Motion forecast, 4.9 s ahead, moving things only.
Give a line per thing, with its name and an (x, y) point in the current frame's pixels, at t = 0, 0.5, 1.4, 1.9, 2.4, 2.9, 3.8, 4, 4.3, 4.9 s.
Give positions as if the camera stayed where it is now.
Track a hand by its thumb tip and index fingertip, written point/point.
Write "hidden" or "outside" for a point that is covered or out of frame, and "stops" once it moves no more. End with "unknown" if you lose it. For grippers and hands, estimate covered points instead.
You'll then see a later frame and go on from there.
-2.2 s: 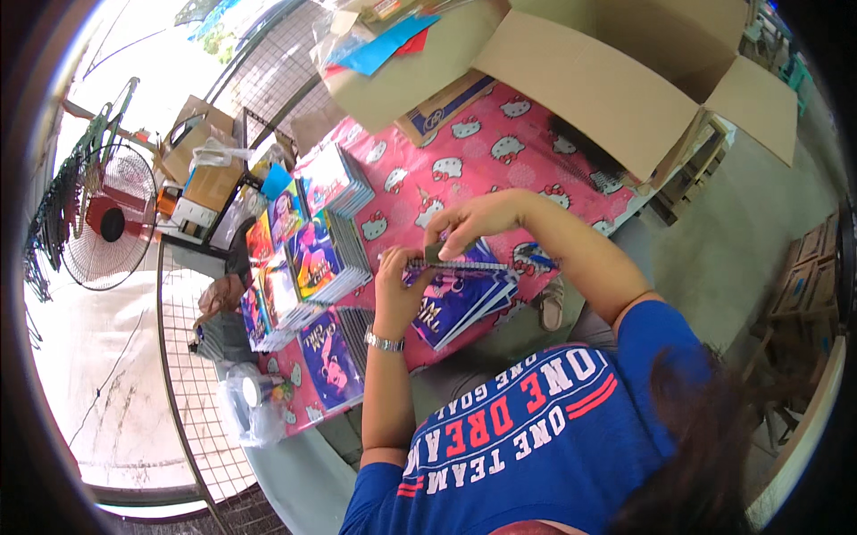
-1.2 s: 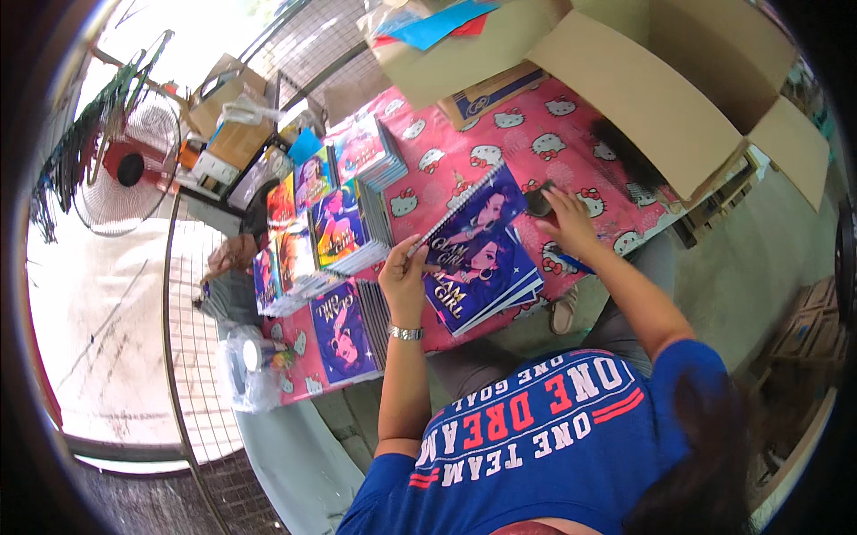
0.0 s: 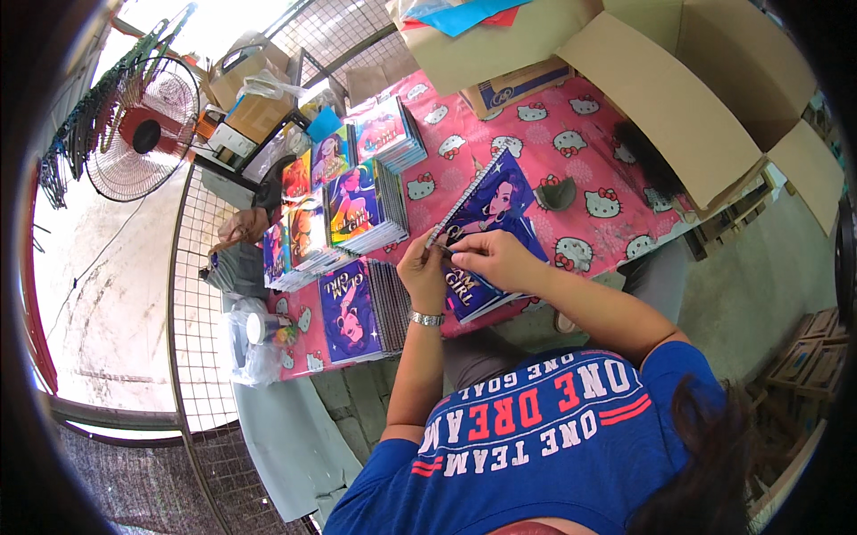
dark green rubber pad: (556, 194) (556, 194) (556, 194) (556, 194) (556, 194) (556, 194) (551, 193) (536, 190) (556, 236) (541, 242)
blue-handled pliers: (458, 254) (570, 248) (588, 249) stops
purple Glam Girl notebook: (487, 210) (344, 314) stops
purple Glam Girl notebook: (473, 290) (473, 290) (498, 259) (495, 252) (495, 253) (477, 251) (440, 263) (450, 267) (462, 264) (459, 266)
left hand: (441, 238)/(434, 226) (316, 347)/(310, 342) (482, 228)/(478, 217) (473, 243)/(478, 227) (489, 250)/(489, 237) (504, 248)/(497, 237) (520, 254)/(509, 240) (518, 253)/(501, 239) (537, 260)/(522, 235) (536, 257)/(512, 232)
right hand: (458, 265)/(452, 253) (570, 251)/(571, 231) (616, 148)/(612, 141) (541, 237)/(540, 208) (530, 239)/(517, 225) (533, 244)/(525, 234) (553, 201)/(562, 186) (548, 203)/(541, 193) (571, 239)/(535, 232) (561, 244)/(525, 232)

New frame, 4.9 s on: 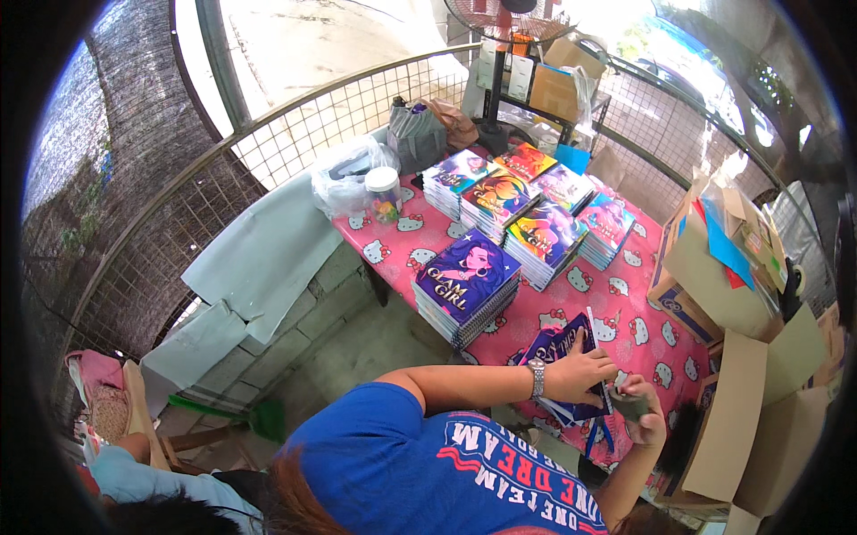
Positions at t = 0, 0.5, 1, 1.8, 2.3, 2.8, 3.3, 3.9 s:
dark green rubber pad: (629, 405) (614, 375) (631, 389) (624, 349) (632, 383) stops
blue-handled pliers: (599, 431) (599, 431) (599, 431) (599, 431) (592, 405) (578, 362) (573, 364) (626, 437)
purple Glam Girl notebook: (578, 358) (581, 370) (599, 387) (598, 379) (607, 347) (612, 355) (613, 351) (474, 276)
black spiral coil: hidden (602, 381) (615, 415) (606, 378) (602, 325) (604, 332) (605, 331) (474, 295)
left hand: (596, 405)/(607, 378) (586, 383)/(597, 358) (586, 386)/(593, 363) (568, 345)/(577, 332) (560, 325)/(561, 320) (562, 330)/(568, 320) (554, 320)/(560, 308) (485, 259)/(490, 236)
right hand: (631, 418)/(620, 389) (620, 392)/(616, 370) (618, 402)/(617, 376) (615, 370)/(605, 345) (587, 413)/(610, 403) (560, 376)/(578, 357) (550, 372)/(552, 354) (623, 417)/(628, 414)

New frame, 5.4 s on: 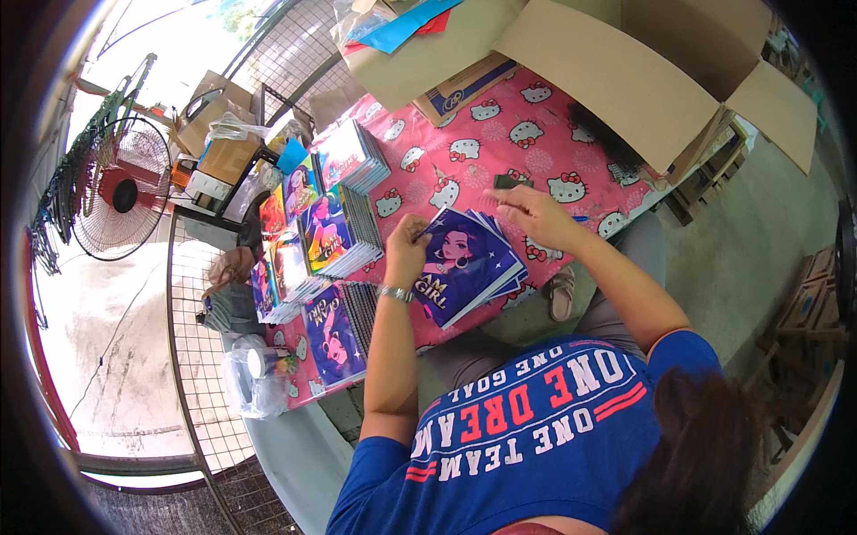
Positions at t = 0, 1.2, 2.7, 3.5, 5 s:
dark green rubber pad: (510, 183) (510, 183) (494, 246) (469, 237) (435, 221)
purple Glam Girl notebook: (462, 265) (424, 272) (456, 246) (459, 253) (464, 247)
black spiral coil: hidden hidden (511, 265) (490, 256) (468, 238)
left hand: (428, 238)/(428, 221) (464, 257)/(466, 243) (487, 267)/(472, 247) (465, 258)/(452, 239) (430, 241)/(424, 228)
right hand: (506, 213)/(492, 195) (481, 242)/(474, 232) (512, 257)/(492, 238) (489, 244)/(469, 231) (447, 224)/(431, 224)

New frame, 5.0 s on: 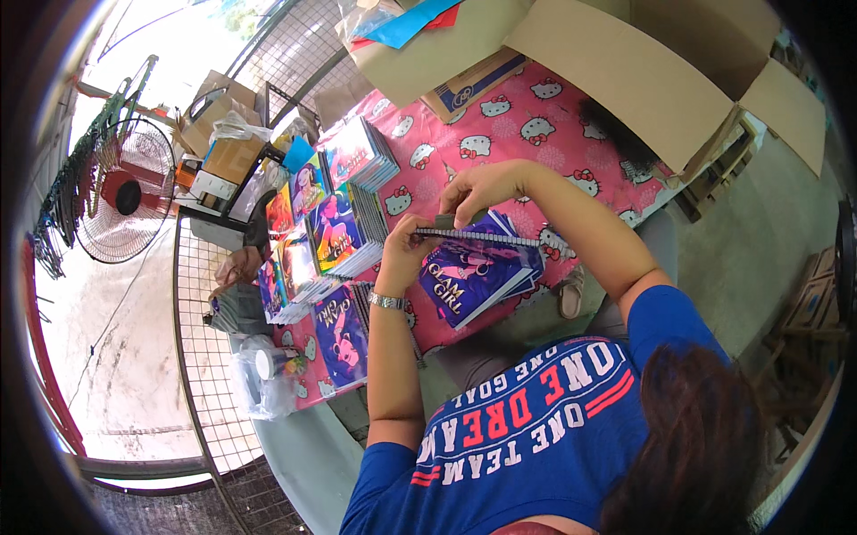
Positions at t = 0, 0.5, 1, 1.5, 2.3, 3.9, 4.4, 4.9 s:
dark green rubber pad: (446, 221) (549, 179) (543, 199) stops
blue-handled pliers: (570, 234) (570, 234) (454, 260) (438, 279) (595, 196) stops
purple Glam Girl notebook: (477, 246) (466, 221) (481, 223) (458, 229) (334, 335) stops
purple Glam Girl notebook: (466, 280) (466, 280) (466, 280) (466, 280) (466, 280) (458, 252) (451, 259) (453, 259)
black spiral coil: (479, 237) (453, 202) (472, 204) (450, 210) (364, 325) hidden hidden hidden
left hand: (441, 240)/(434, 227) (423, 238)/(419, 227) (432, 243)/(423, 227) (411, 263)/(407, 252) (320, 371)/(316, 370) (457, 243)/(461, 226) (469, 256)/(464, 244) (473, 255)/(468, 247)
right hand: (458, 223)/(441, 224) (548, 211)/(553, 172) (475, 283)/(469, 242) (456, 289)/(449, 266) (604, 143)/(610, 128) (493, 251)/(491, 213) (505, 243)/(481, 237) (507, 243)/(486, 235)

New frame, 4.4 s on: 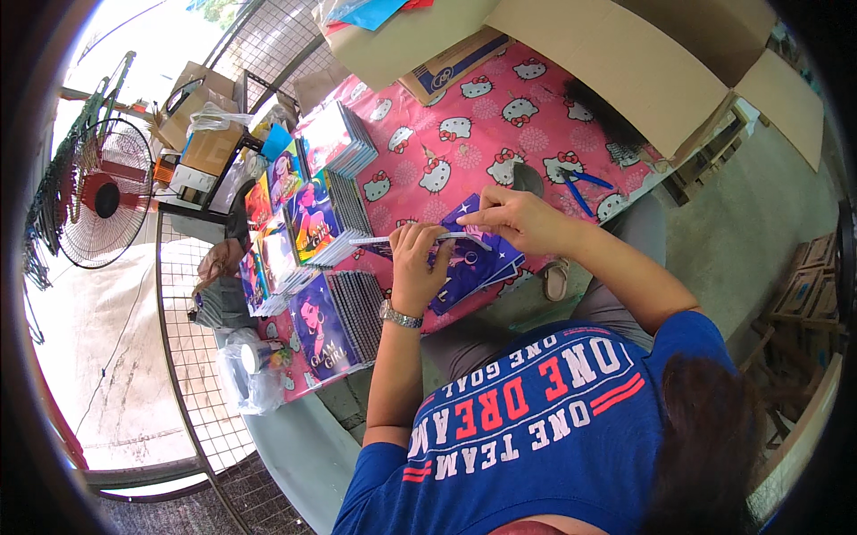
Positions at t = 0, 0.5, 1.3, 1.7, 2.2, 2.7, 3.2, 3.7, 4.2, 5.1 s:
dark green rubber pad: (528, 179) (528, 179) (528, 179) (518, 181) (491, 225) (474, 246) (445, 233) (467, 222) (435, 230) (521, 172)
purple Glam Girl notebook: (431, 249) (433, 250) (425, 253) (433, 252) (443, 251) (444, 253) (441, 251) (449, 250) (452, 250) (452, 215)
black spiral coil: hidden hidden hidden (517, 254) (523, 260) (513, 265) (479, 252) (499, 246) (461, 247) (440, 195)
left hand: (450, 243)/(445, 231) (455, 243)/(449, 234) (462, 248)/(466, 229) (455, 257)/(444, 243) (475, 265)/(455, 251) (475, 264)/(448, 243) (448, 260)/(427, 242) (460, 254)/(435, 237) (427, 254)/(414, 235) (402, 239)/(394, 228)
right hand: (487, 230)/(463, 224) (489, 230)/(467, 223) (484, 240)/(480, 223) (505, 198)/(499, 179) (507, 230)/(476, 234) (489, 253)/(472, 236) (458, 236)/(445, 233) (470, 238)/(453, 235) (448, 234)/(435, 230) (516, 187)/(515, 157)

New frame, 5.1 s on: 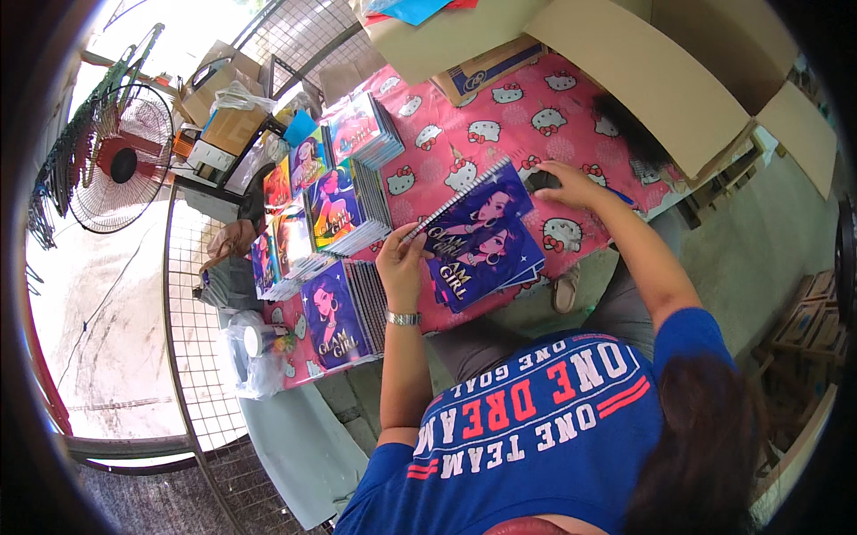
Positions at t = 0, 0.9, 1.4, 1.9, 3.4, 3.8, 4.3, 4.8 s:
blue-handled pliers: (619, 197) (434, 270) (434, 278) (531, 223) (579, 221) stops
purple Glam Girl notebook: (477, 214) (475, 213) (473, 210) (345, 276) (332, 320) stops
purple Glam Girl notebook: (483, 263) (483, 263) (483, 263) (483, 263) (486, 254) (484, 253) (465, 254) (463, 247)
left hand: (422, 236)/(415, 224) (421, 253)/(423, 247) (424, 254)/(422, 244) (302, 286)/(297, 272) (467, 224)/(464, 213) (457, 220)/(455, 209) (454, 246)/(460, 227) (469, 238)/(461, 229)
right hand: (537, 194)/(537, 165) (466, 292)/(451, 249) (464, 292)/(454, 254) (557, 241)/(546, 203) (614, 106)/(625, 91) (593, 134)/(582, 110) (515, 224)/(502, 213) (506, 221)/(495, 212)

